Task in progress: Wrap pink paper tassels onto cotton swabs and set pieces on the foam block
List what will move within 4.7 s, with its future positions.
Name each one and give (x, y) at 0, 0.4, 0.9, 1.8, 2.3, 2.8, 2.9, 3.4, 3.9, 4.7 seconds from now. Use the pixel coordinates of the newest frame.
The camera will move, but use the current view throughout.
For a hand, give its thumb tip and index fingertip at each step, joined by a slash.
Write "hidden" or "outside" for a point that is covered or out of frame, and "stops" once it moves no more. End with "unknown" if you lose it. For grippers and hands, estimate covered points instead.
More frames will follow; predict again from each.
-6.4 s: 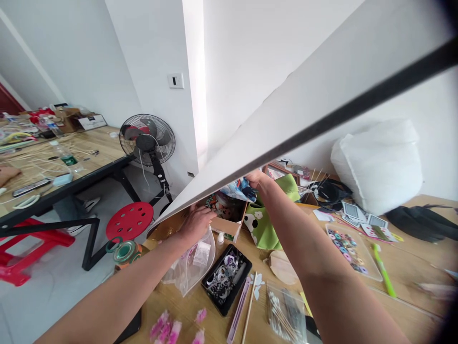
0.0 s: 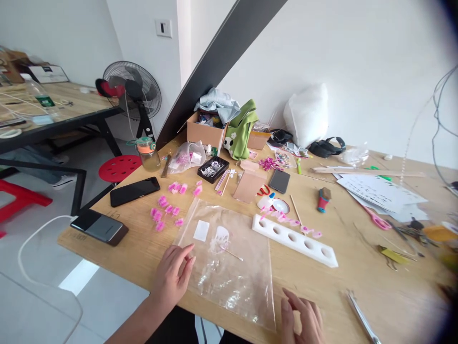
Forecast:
left hand: (191, 259)/(196, 247) (194, 262)/(200, 253) (193, 266)/(200, 257) (183, 264)/(186, 255) (180, 263)/(185, 257) stops
right hand: (285, 302)/(284, 291) (290, 304)/(290, 294) (294, 301)/(288, 297) (291, 306)/(284, 308) (289, 306)/(284, 308) (290, 305)/(284, 305) (290, 306)/(284, 306) (292, 308)/(286, 310) (291, 307)/(284, 305) (290, 307)/(283, 302)

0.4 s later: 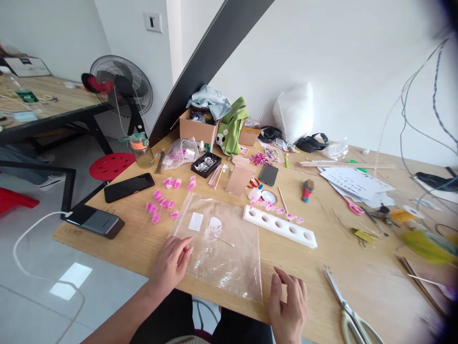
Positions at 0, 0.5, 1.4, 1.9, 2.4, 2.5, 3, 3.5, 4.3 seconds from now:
left hand: (189, 249)/(195, 240) (188, 252)/(194, 243) (179, 250)/(182, 243) (176, 250)/(180, 245) stops
right hand: (274, 278)/(274, 270) (277, 275)/(273, 273) (275, 279)/(269, 281) (273, 279)/(269, 282) (273, 279)/(269, 280) (273, 279)/(269, 281) (275, 281)/(271, 283) (274, 280)/(269, 280) (273, 280)/(269, 278)

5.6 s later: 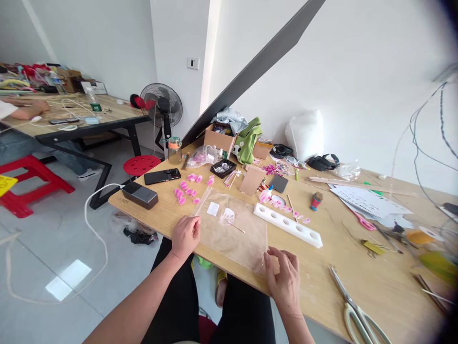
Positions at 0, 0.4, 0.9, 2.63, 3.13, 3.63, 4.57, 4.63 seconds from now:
pink paper tassel: (181, 200) (181, 200) (181, 200) (182, 193) (216, 198) (215, 197) (223, 206) (223, 207)
left hand: (198, 221)/(202, 219) (200, 222)/(203, 217) (202, 225)/(206, 217) (190, 194)/(194, 197) (219, 200)/(216, 203) (218, 201)/(215, 203) (217, 205)/(221, 208) (217, 205)/(220, 209)

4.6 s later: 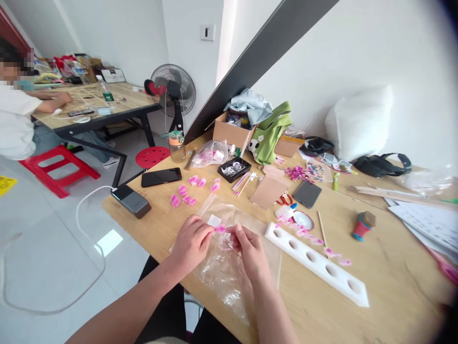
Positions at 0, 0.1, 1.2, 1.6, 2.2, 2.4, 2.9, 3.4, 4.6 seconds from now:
pink paper tassel: (220, 229) (220, 230) (224, 234) (223, 237) (234, 205) (230, 200) (236, 209) stops
left hand: (210, 231)/(215, 236) (211, 230)/(215, 236) (219, 236)/(219, 228) (222, 233)/(221, 236) (233, 201)/(232, 205) (231, 197)/(230, 202) (234, 206)/(233, 211) (235, 208)/(234, 211) (237, 210)/(234, 210)
right hand: (236, 224)/(225, 232) (236, 224)/(225, 232) (224, 236)/(223, 241) (223, 237)/(223, 244) (241, 222)/(238, 227) (241, 205)/(240, 215) (237, 206)/(233, 217) (235, 211)/(233, 217) (315, 267)/(317, 260)

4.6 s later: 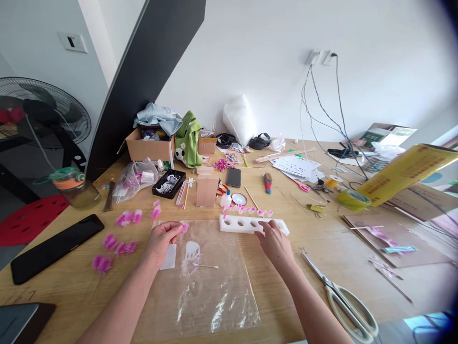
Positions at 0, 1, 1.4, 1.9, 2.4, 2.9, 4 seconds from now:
white foam block with holes: (253, 226) (261, 226) (278, 229) stops
pink paper tassel: (184, 227) (185, 228) (185, 228) (184, 228) (176, 225) (179, 219) (197, 234)
left hand: (185, 226)/(183, 228) (186, 226)/(184, 228) (187, 228)/(184, 229) (184, 226)/(182, 228) (177, 223)/(175, 223) (181, 216)/(179, 217) (198, 231)/(196, 236)
right hand: (259, 231)/(258, 225) (265, 231)/(258, 227) (281, 234)/(274, 229) (271, 231)/(267, 225) (221, 239)/(215, 230) (221, 233)/(216, 223) (196, 232)/(199, 239)

